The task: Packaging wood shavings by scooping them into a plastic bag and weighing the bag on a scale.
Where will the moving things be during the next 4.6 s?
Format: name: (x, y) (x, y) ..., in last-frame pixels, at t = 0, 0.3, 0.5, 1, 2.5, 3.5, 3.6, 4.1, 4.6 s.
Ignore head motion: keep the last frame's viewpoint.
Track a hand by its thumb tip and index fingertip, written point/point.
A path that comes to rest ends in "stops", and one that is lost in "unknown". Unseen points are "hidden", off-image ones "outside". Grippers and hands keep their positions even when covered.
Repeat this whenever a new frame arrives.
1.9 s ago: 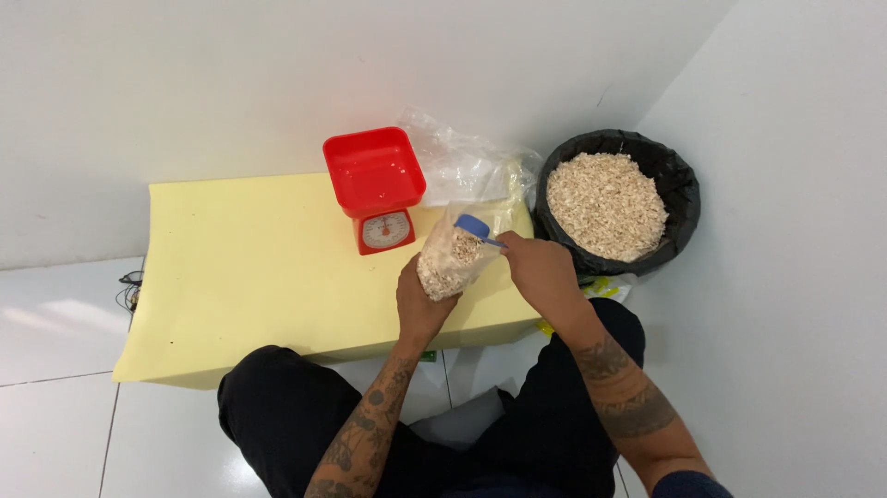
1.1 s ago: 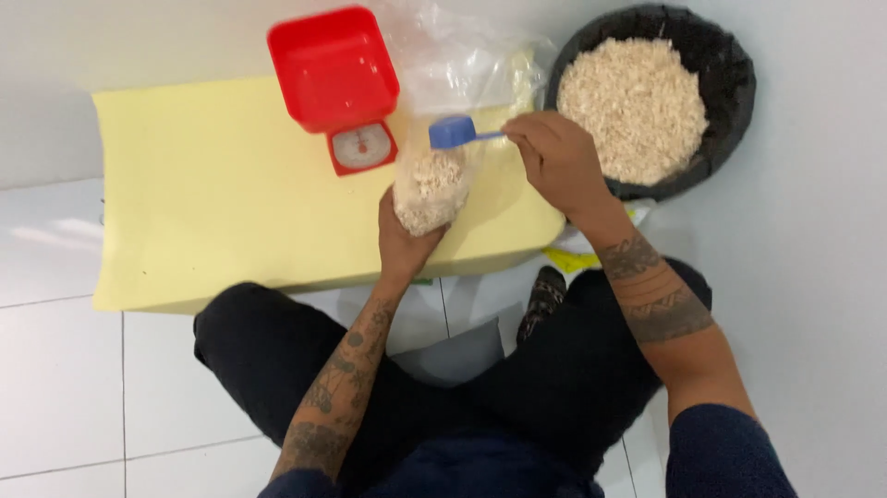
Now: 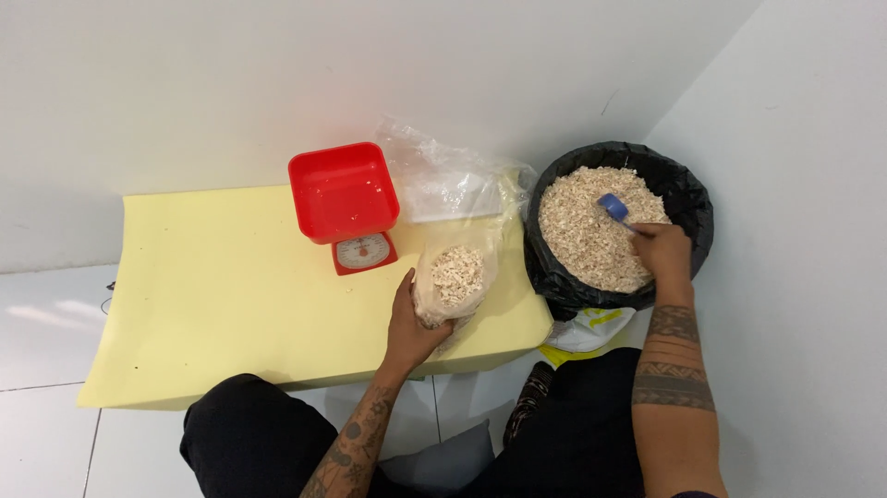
blue plastic scoop: (619, 214) (599, 224) (597, 226) (613, 224) (631, 201) (536, 204) (515, 217) (470, 250) (453, 257)
clear plastic bag of wood shavings: (453, 281) (454, 286) (454, 282) (448, 276) (433, 273) (436, 275) (436, 274) (435, 276) (431, 280)
left hand: (453, 325)/(412, 270) (445, 329)/(435, 293) (461, 323)/(428, 280) (451, 310)/(422, 264) (446, 307)/(406, 267) stops
right hand: (637, 240)/(632, 228) (618, 243)/(615, 234) (612, 242)/(607, 235) (634, 240)/(624, 239) (651, 225)/(659, 206) (568, 232)/(561, 208) (551, 241)/(540, 218) (500, 266)/(495, 253) (495, 264)/(476, 260)

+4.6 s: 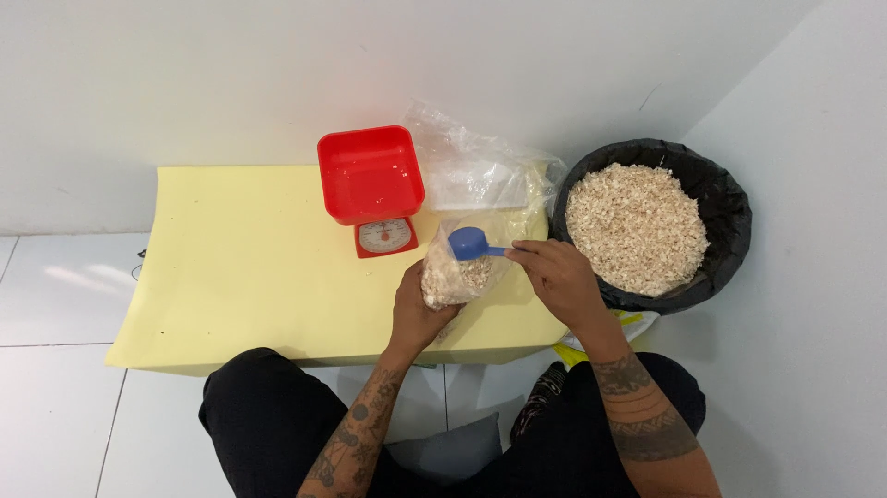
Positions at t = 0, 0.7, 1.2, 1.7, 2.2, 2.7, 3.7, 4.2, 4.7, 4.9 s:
blue plastic scoop: (481, 248) (479, 238) (482, 230) (495, 222) (600, 170) (653, 217) (646, 219) (658, 207) stops
right hand: (524, 257)/(504, 251) (523, 249)/(507, 249) (528, 242)/(514, 239) (529, 244)/(528, 231) (627, 207)/(623, 190) (670, 241)/(670, 231) (665, 238)/(661, 230) (675, 230)/(676, 214) stops

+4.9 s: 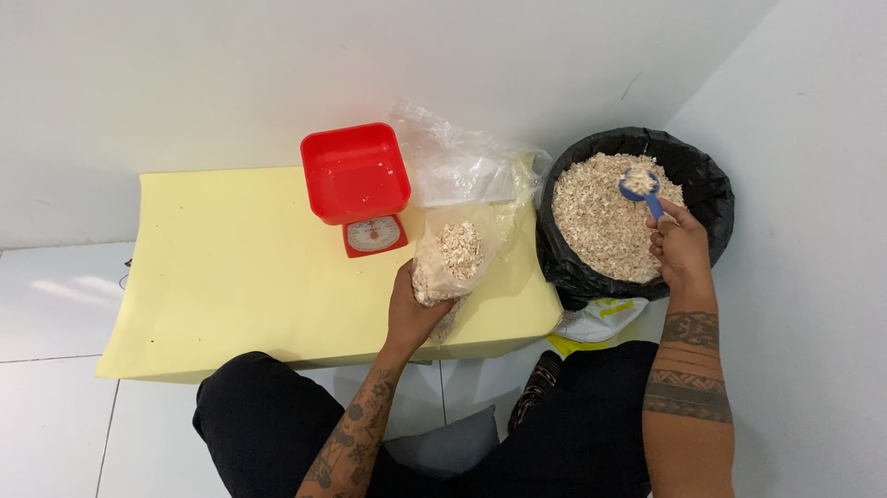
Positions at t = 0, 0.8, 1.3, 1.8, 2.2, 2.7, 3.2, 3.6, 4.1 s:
blue plastic scoop: (647, 195) (639, 188) (510, 224) (478, 241) (472, 243) (464, 248) (463, 250) (462, 249) (476, 249)
left hand: (463, 297)/(422, 256) (459, 292)/(419, 254) (458, 295)/(415, 254) (456, 300)/(416, 255) (459, 299)/(420, 258) (461, 301)/(413, 253) (466, 310)/(411, 248) (447, 313)/(417, 251) (461, 308)/(425, 262)
right hand: (664, 220)/(665, 200) (655, 215)/(656, 195) (548, 243)/(535, 221) (504, 256)/(495, 241) (507, 251)/(488, 244) (495, 253)/(478, 252) (497, 254)/(479, 252) (491, 256)/(480, 251) (502, 259)/(505, 247)

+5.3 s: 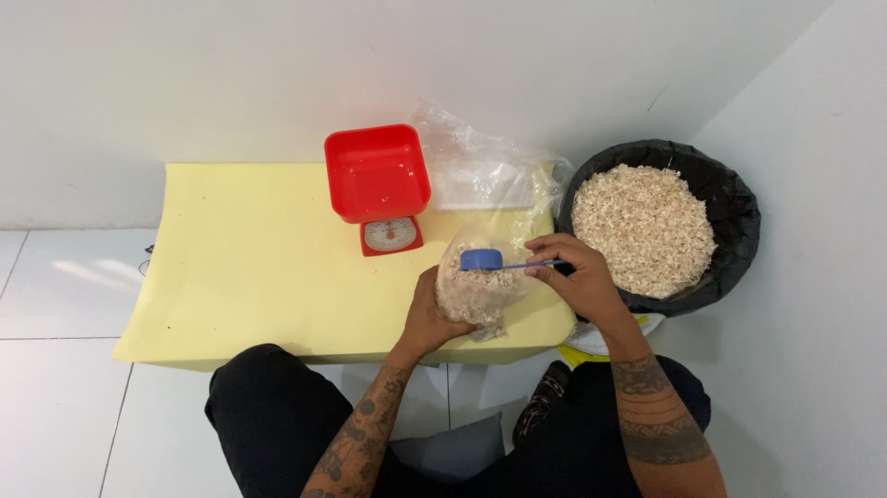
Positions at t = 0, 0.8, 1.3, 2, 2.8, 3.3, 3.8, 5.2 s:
blue plastic scoop: (496, 263) (546, 220) (689, 211) (635, 233) (647, 216) (656, 205) (583, 204) (488, 257)
clear plastic bag of wood shavings: (475, 284) (471, 274) (470, 274) (467, 274) (463, 272) (459, 269) (468, 267) (466, 275)
left hand: (480, 330)/(450, 270) (483, 321)/(442, 264) (474, 320)/(443, 266) (480, 318)/(440, 265) (479, 316)/(438, 266) (476, 314)/(433, 265) (479, 309)/(432, 257) (473, 314)/(433, 259)
right hand: (526, 270)/(527, 262) (586, 221)/(584, 222) (697, 222)/(702, 215) (643, 242)/(642, 240) (667, 231)/(671, 216) (672, 225)/(673, 207) (609, 229)/(603, 206) (512, 265)/(504, 258)

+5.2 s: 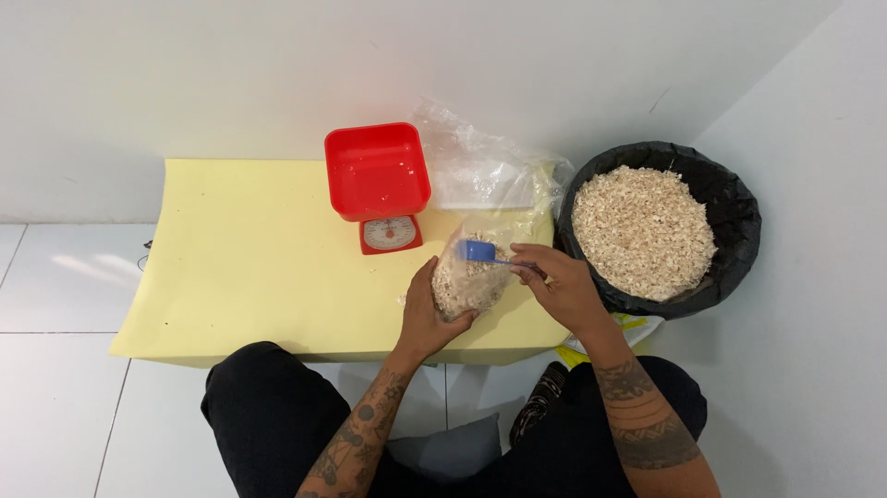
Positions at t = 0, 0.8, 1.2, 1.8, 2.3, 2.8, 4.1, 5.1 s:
blue plastic scoop: (492, 256) (493, 253) (492, 257) (493, 251) (496, 250) (506, 238) (699, 210) (651, 234)
right hand: (516, 264)/(509, 257) (522, 264)/(514, 260) (523, 266)/(510, 263) (526, 261)/(513, 256) (530, 257)/(519, 253) (535, 247)/(533, 243) (709, 231)/(708, 220) (672, 249)/(664, 243)

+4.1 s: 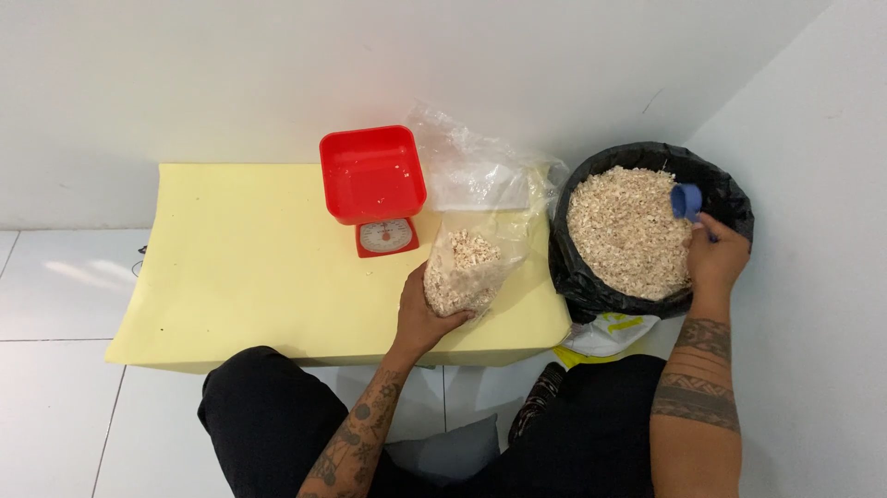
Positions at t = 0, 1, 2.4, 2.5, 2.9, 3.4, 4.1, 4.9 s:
blue plastic scoop: (690, 209) (644, 233) (670, 213) (672, 213) (670, 212) (668, 212) (622, 195) (490, 240)
right hand: (701, 229)/(699, 219) (665, 247)/(657, 242) (684, 238)/(688, 220) (686, 237)/(696, 220) (685, 237)/(692, 219) (684, 236)/(691, 219) (640, 225)/(638, 205) (528, 252)/(515, 244)

